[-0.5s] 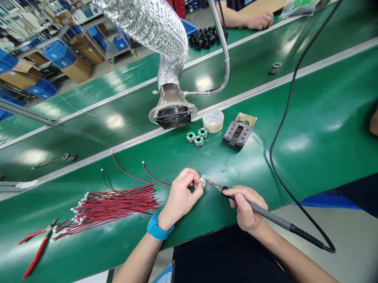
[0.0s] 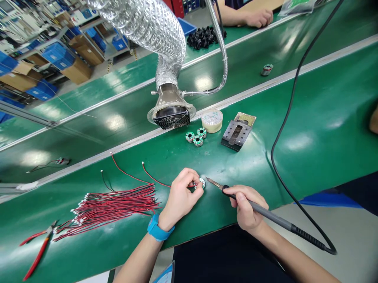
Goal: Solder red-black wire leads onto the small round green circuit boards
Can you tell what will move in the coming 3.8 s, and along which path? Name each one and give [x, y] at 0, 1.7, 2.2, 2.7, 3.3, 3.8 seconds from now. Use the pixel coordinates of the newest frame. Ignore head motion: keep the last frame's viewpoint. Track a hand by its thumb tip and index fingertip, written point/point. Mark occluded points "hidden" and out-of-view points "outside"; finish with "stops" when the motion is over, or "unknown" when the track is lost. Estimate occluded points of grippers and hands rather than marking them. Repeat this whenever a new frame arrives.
soldering iron: [260, 210] [250, 89] hidden hidden [206, 187] [207, 185]
round green circuit board: [201, 182] [56, 154] stops
round green circuit board: [267, 70] [237, 78] hidden hidden [188, 188] [190, 186]
red-black wire lead: [162, 183] [39, 158] stops
red-black wire lead: [129, 174] [129, 174] [123, 191] [128, 187] [138, 196] [150, 201]
left hand: [199, 184]/[199, 187] [132, 149]/[135, 143] [131, 189]/[128, 194] [148, 181]/[144, 179] [185, 178]/[186, 178] [191, 177]/[193, 180]
right hand: [238, 193]/[225, 193] [234, 91]/[239, 78] unknown

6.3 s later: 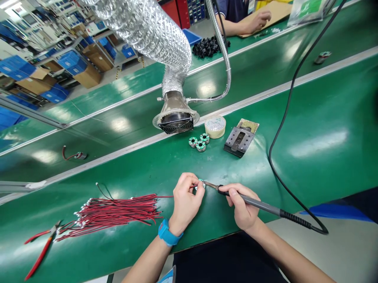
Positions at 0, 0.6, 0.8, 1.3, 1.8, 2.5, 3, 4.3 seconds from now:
soldering iron: [255, 203] [255, 204] [245, 197] [212, 163] [208, 151] [208, 162] [213, 186] [210, 189]
round green circuit board: [201, 185] [205, 184] [201, 190] [169, 214] [113, 191] [54, 167] stops
round green circuit board: [201, 145] [201, 145] [201, 145] [201, 145] [202, 146] [200, 156] [203, 179] [199, 181]
red-black wire lead: [167, 197] [166, 198] [158, 204] [128, 212] [89, 191] [41, 166] stops
red-black wire lead: hidden hidden hidden hidden hidden [106, 197] [118, 176] [128, 199]
left hand: [200, 182]/[201, 188] [199, 182]/[199, 190] [199, 182]/[198, 189] [202, 193]/[195, 184] [136, 140]/[138, 137] [99, 195]/[101, 197] [90, 176]/[94, 175] [160, 187]/[160, 192]
right hand: [231, 189]/[219, 192] [234, 191]/[223, 190] [230, 185]/[221, 179] [202, 155]/[205, 138] [196, 152]/[203, 134] [197, 159]/[199, 143] [203, 184]/[202, 169] [201, 186]/[195, 172]

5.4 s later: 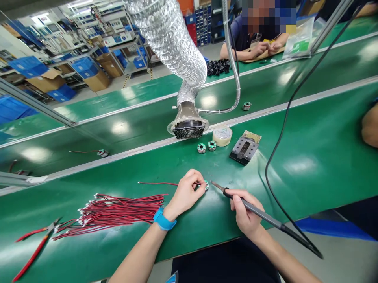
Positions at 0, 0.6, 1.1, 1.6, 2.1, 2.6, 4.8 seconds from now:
round green circuit board: [205, 186] [206, 184] [208, 183] [209, 182] [211, 181] [211, 180] [118, 150]
red-black wire lead: [168, 184] [170, 181] [173, 180] [175, 178] [178, 177] [179, 175] [104, 146]
left hand: [205, 184]/[203, 188] [204, 184]/[203, 187] [204, 184]/[203, 187] [205, 183]/[204, 187] [205, 183]/[204, 187] [204, 183]/[204, 187] [146, 200]/[147, 201]

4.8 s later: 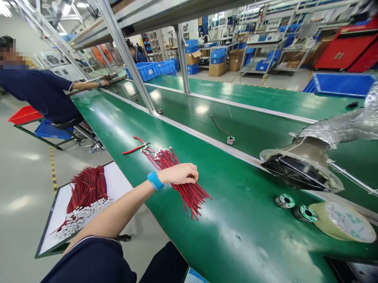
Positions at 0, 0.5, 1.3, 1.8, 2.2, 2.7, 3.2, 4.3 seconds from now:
soldering iron: hidden hidden [271, 281] [270, 269] [277, 282] outside outside outside
round green circuit board: hidden hidden [264, 264] [274, 258] [283, 268] [283, 268] [285, 269] [291, 272]
red-black wire lead: hidden [178, 163] [208, 167] [227, 196] [233, 212] [236, 220] [237, 221] [240, 222]
left hand: [195, 183]/[195, 184] [179, 160]/[181, 164] [224, 183]/[227, 176] [249, 219]/[245, 219] [260, 245]/[255, 250] [259, 246]/[255, 251] [258, 245]/[254, 248] [258, 243]/[254, 249]

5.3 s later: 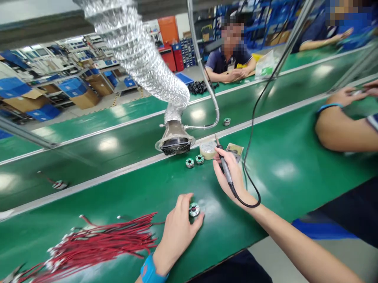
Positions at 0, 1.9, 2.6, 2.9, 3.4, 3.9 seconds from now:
soldering iron: [225, 167] [241, 191] [204, 207] [205, 208] [215, 209] [253, 218]
round green circuit board: [194, 210] [112, 171] stops
round green circuit board: [227, 122] [213, 188] [184, 206] [185, 203] [187, 205] [196, 202]
red-black wire lead: [157, 224] [97, 168] stops
red-black wire lead: hidden [139, 202] [143, 201] [151, 203] [155, 206] [162, 207]
left hand: [198, 211]/[196, 202] [105, 212]/[113, 211] [176, 201]/[174, 204] [184, 198]/[185, 199] [192, 203]/[194, 204] [197, 203]/[198, 208]
right hand: [217, 161]/[215, 148] [222, 186]/[223, 170] [194, 208]/[189, 194] [196, 205]/[189, 192] [203, 206]/[202, 191] [235, 205]/[226, 209]

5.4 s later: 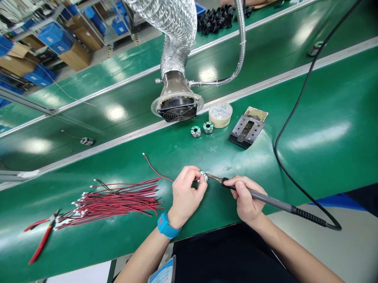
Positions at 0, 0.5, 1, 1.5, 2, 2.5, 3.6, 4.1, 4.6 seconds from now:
soldering iron: [261, 197] [261, 197] [266, 197] [267, 197] [261, 193] [239, 185] hidden hidden hidden
round green circuit board: [203, 177] [208, 176] [213, 174] [216, 173] [214, 175] [137, 119] [29, 156] stops
red-black wire lead: [164, 177] [167, 176] [170, 175] [172, 174] [171, 173] [110, 122] [23, 152] stops
red-black wire lead: hidden hidden hidden hidden hidden hidden [135, 178] [141, 173] [139, 169]
left hand: [202, 176]/[202, 182] [201, 177]/[202, 182] [201, 177]/[202, 182] [201, 176]/[202, 183] [205, 181]/[202, 172] [143, 124]/[142, 120] [132, 178]/[138, 179] [158, 172]/[157, 172] [135, 179]/[136, 179]
right hand: [237, 183]/[224, 185] [237, 182]/[225, 184] [241, 181]/[227, 183] [242, 181]/[229, 181] [244, 176]/[235, 170] [227, 173]/[224, 161] unknown

